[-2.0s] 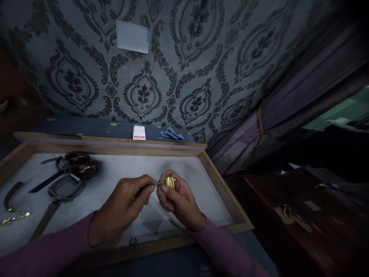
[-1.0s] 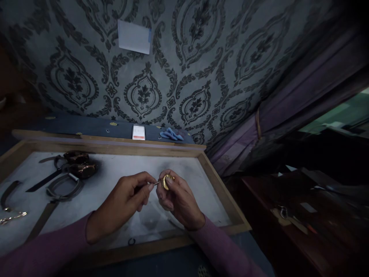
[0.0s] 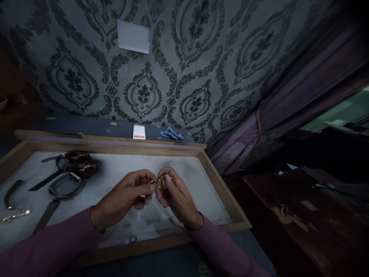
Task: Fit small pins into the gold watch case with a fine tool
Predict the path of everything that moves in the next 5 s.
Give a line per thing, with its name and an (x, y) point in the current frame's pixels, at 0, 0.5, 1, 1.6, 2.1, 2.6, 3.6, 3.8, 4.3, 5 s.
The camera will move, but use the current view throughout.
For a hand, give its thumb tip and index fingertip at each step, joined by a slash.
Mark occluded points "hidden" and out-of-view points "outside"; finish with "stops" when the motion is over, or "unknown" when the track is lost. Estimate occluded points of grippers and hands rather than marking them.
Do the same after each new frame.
left hand: (160, 186)/(156, 186) (161, 187)/(154, 189) (156, 191)/(151, 192) stops
right hand: (166, 173)/(158, 178) (161, 177)/(155, 180) (156, 181)/(151, 185) (159, 177)/(155, 184) (159, 177)/(154, 183) (158, 177)/(154, 184) (159, 178)/(155, 185) (158, 179)/(155, 184) (154, 186)/(154, 182) (154, 186)/(154, 182)

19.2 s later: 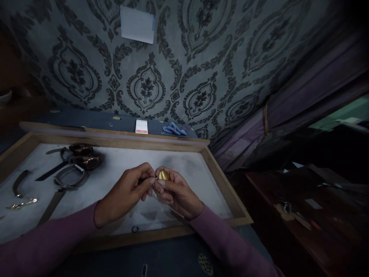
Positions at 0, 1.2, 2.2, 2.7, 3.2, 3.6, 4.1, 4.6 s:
gold watch case: (163, 176) (163, 176) (165, 173) (168, 172) (173, 168) (167, 169) (161, 174) (161, 171)
thin metal pin tool: (155, 178) (155, 179) (151, 176) (152, 175) (152, 174) (152, 173) (150, 174) (149, 168)
left hand: (158, 179)/(155, 184) (158, 178)/(155, 184) (158, 175)/(155, 173) (159, 174)/(154, 174) (167, 176)/(166, 175) (169, 172)/(170, 176) (161, 175)/(164, 176) (159, 170)/(156, 173)
right hand: (158, 180)/(159, 178) (157, 179)/(158, 178) (167, 168)/(157, 166) (170, 165)/(161, 163) (177, 161)/(165, 158) (173, 165)/(160, 157) (164, 170)/(155, 174) (160, 163)/(157, 169)

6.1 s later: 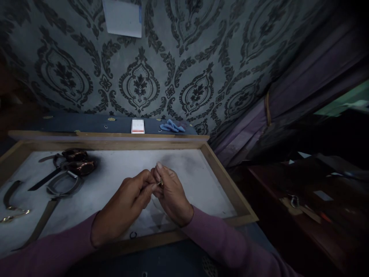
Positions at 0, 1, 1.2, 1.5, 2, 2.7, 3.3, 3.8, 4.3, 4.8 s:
gold watch case: (161, 183) (159, 185) (159, 185) (161, 184) (160, 184) (161, 185) (162, 184) (163, 184) (163, 180) (157, 176)
thin metal pin tool: (157, 185) (157, 186) (157, 186) (158, 184) (158, 185) (159, 185) (158, 184) (155, 183) (154, 180) (144, 175)
left hand: (159, 185)/(157, 194) (157, 185)/(152, 199) (159, 185)/(154, 199) (158, 184)/(159, 195) (158, 185)/(154, 198) (161, 183)/(157, 197) (160, 184)/(158, 196) (162, 184)/(157, 196) (162, 181)/(157, 193) (160, 180)/(152, 176)
right hand: (158, 161)/(159, 181) (153, 164)/(161, 182) (154, 163)/(161, 182) (156, 162)/(160, 181) (155, 163)/(160, 181) (159, 161)/(161, 182) (165, 160)/(161, 181) (165, 161)/(162, 182) (163, 162)/(158, 177) (159, 171)/(159, 158)

